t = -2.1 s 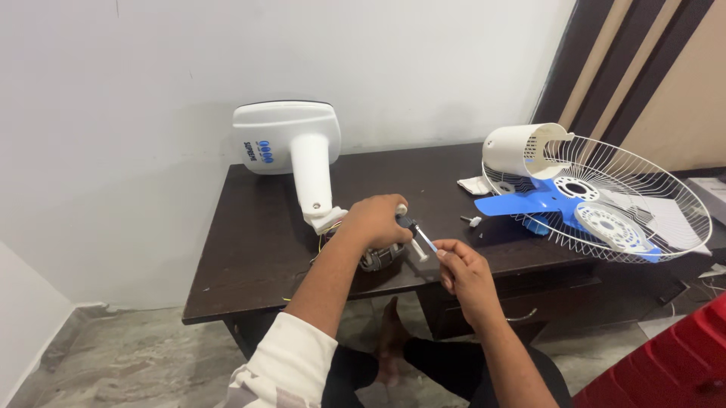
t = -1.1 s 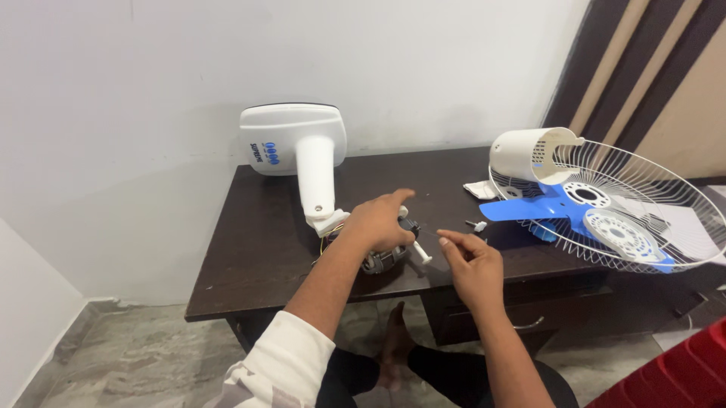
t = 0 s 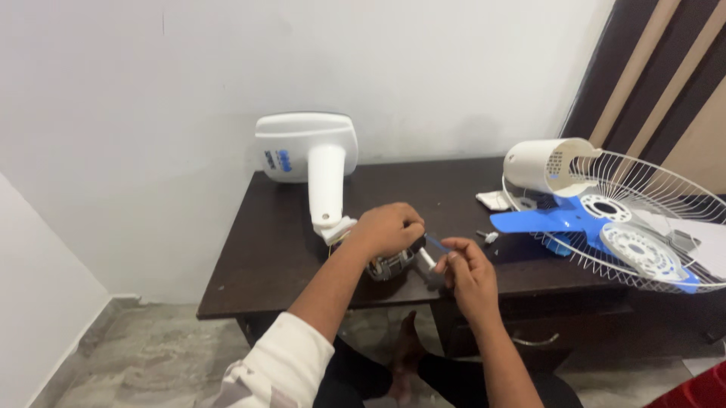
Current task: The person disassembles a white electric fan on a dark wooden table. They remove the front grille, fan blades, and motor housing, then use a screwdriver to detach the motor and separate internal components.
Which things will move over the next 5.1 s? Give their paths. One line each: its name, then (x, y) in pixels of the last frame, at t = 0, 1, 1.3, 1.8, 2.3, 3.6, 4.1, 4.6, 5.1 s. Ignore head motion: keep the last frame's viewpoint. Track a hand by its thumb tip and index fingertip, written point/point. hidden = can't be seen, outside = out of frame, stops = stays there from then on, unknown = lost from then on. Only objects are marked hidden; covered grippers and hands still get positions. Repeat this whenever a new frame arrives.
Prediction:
left hand: (417, 228)/(419, 227) (414, 243)/(429, 231) stops
right hand: (454, 254)/(442, 245) (444, 256)/(434, 255) (444, 255)/(433, 256) (446, 256)/(435, 257) (446, 254)/(434, 256) (437, 253)/(434, 239) (442, 248)/(435, 241) (436, 248)/(436, 242) (450, 254)/(446, 244)

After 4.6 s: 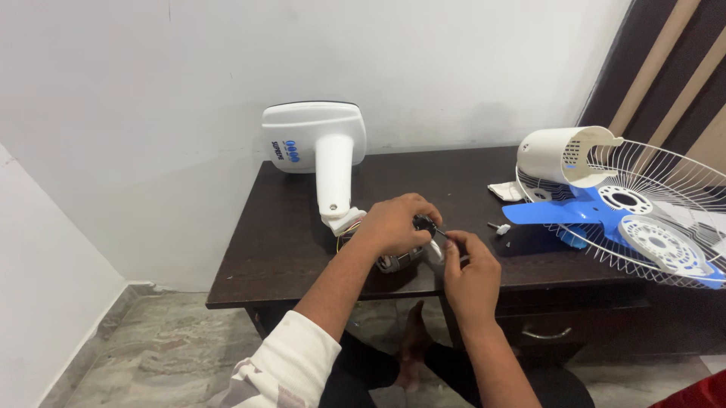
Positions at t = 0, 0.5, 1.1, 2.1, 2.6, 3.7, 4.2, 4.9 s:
blue screwdriver: (445, 236) (457, 240) (461, 250) stops
left hand: (424, 239)/(435, 224) (424, 239)/(432, 215) (429, 240)/(431, 205) (430, 235)/(432, 207) (433, 232)/(432, 207) (434, 237)/(435, 217) stops
right hand: (449, 241)/(449, 235) (463, 247)/(459, 237) (436, 242)/(445, 234) (439, 237)/(446, 231) (442, 233)/(449, 225) (440, 230)/(446, 226) (441, 231)/(444, 228) (446, 236)/(451, 238)

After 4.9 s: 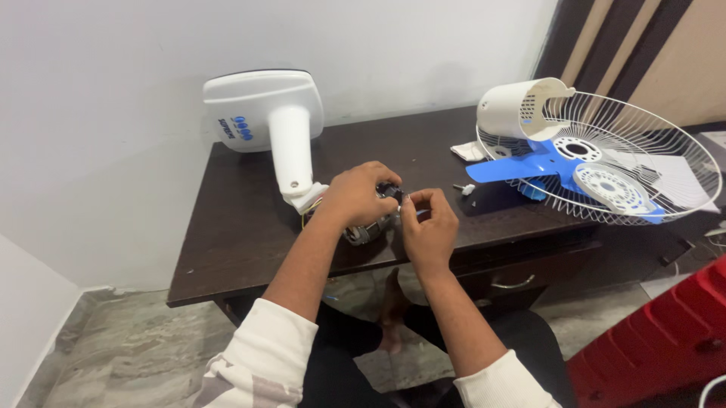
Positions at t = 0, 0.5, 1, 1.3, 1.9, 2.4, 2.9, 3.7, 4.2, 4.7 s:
small metal screw: (404, 197) (444, 200) (480, 202) (481, 202) (486, 205) hidden hidden hidden hidden hidden
right hand: (407, 200)/(412, 201) (481, 199)/(483, 190) (484, 202)/(489, 196) (483, 206)/(488, 199) (484, 217)/(487, 210) (468, 218)/(472, 206) (469, 222)/(474, 208) (488, 218)/(481, 202) (483, 216)/(474, 199) (488, 213)/(481, 196)

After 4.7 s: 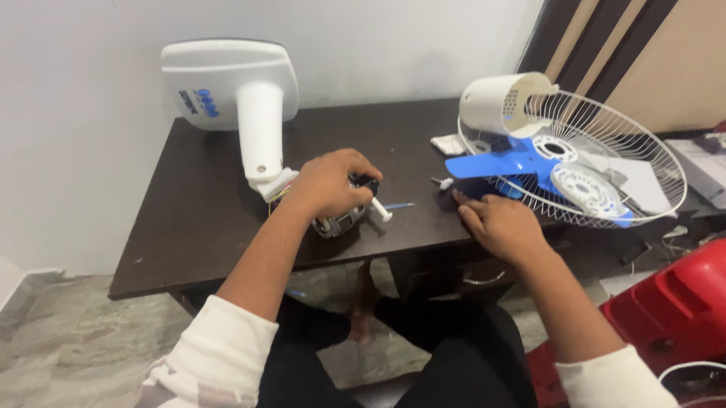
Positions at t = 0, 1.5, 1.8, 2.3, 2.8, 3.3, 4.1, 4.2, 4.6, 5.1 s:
black gearbox cover with white shaft: (372, 196) (368, 189) (372, 191) (368, 194) (372, 199) (381, 205) (401, 212) (401, 215) (390, 214) (408, 205)
left hand: (365, 197)/(377, 182) (370, 190)/(370, 162) (360, 165)/(358, 159) (357, 164)/(352, 163) (357, 164)/(350, 162) (356, 164)/(352, 164) (359, 168)/(354, 167) stops
right hand: (462, 212)/(455, 193) (374, 186)/(369, 196) (368, 195)/(372, 186) (367, 203)/(380, 198) (371, 207)/(384, 204) (389, 209)/(387, 207) (409, 215)/(402, 204) (410, 221)/(400, 208) (399, 221)/(388, 208) (412, 210)/(413, 195)

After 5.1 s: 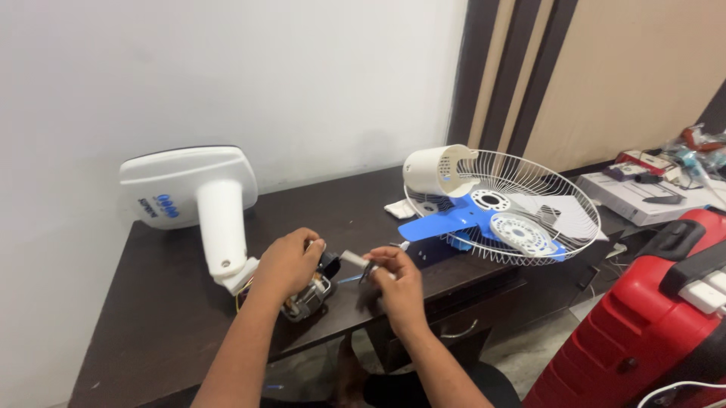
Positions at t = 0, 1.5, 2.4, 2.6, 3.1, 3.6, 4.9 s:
blue screwdriver: (349, 279) (344, 252) (352, 298) (360, 302) (354, 307) (329, 328) (337, 273)
metal fan motor: (307, 294) (297, 299) (298, 295) (298, 300) (299, 301) (299, 302) (296, 306)
black gearbox cover with white shaft: (368, 270) (340, 231) stops
white fan base and stand: (206, 197) (210, 195) (219, 192) (227, 193) (227, 195) (225, 197) (220, 197)
left hand: (320, 242)/(315, 242) (327, 260)/(328, 242) (323, 264)/(328, 257) (325, 270)/(332, 258) (325, 270)/(326, 263) (321, 265)/(324, 260) (308, 274)/(319, 272)
right hand: (373, 272)/(372, 258) (354, 282)/(347, 259) (382, 311)/(359, 299) (385, 309)/(371, 302) (370, 308)/(368, 302) (340, 338)/(342, 332) (350, 280)/(347, 283)

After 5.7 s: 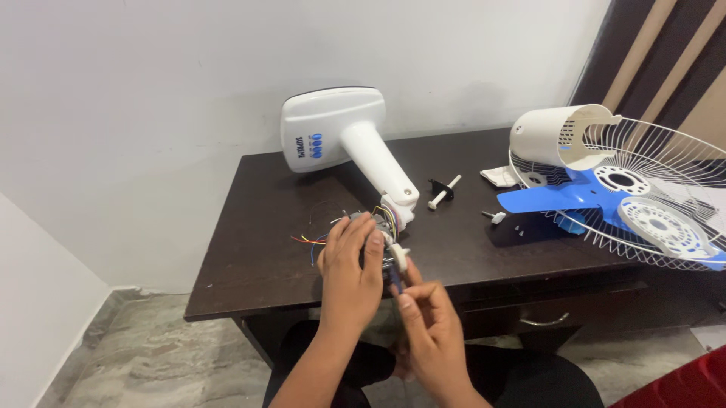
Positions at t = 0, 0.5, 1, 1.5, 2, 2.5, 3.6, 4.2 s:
blue screwdriver: (396, 279) (397, 270) (357, 259) (350, 261) (355, 259) (352, 258) (355, 258) (355, 251)
metal fan motor: (370, 240) (349, 231) (345, 230) stops
white fan base and stand: (352, 137) (381, 126) (426, 141) stops
left hand: (378, 235)/(375, 222) (355, 232)/(351, 210) (337, 236)/(348, 213) stops
right hand: (400, 301)/(399, 305) (403, 285)/(398, 289) (370, 266)/(359, 265) (363, 263)/(353, 266) (369, 264)/(361, 265) (362, 260)/(357, 268) (364, 265)/(359, 252) (362, 267)/(360, 257)

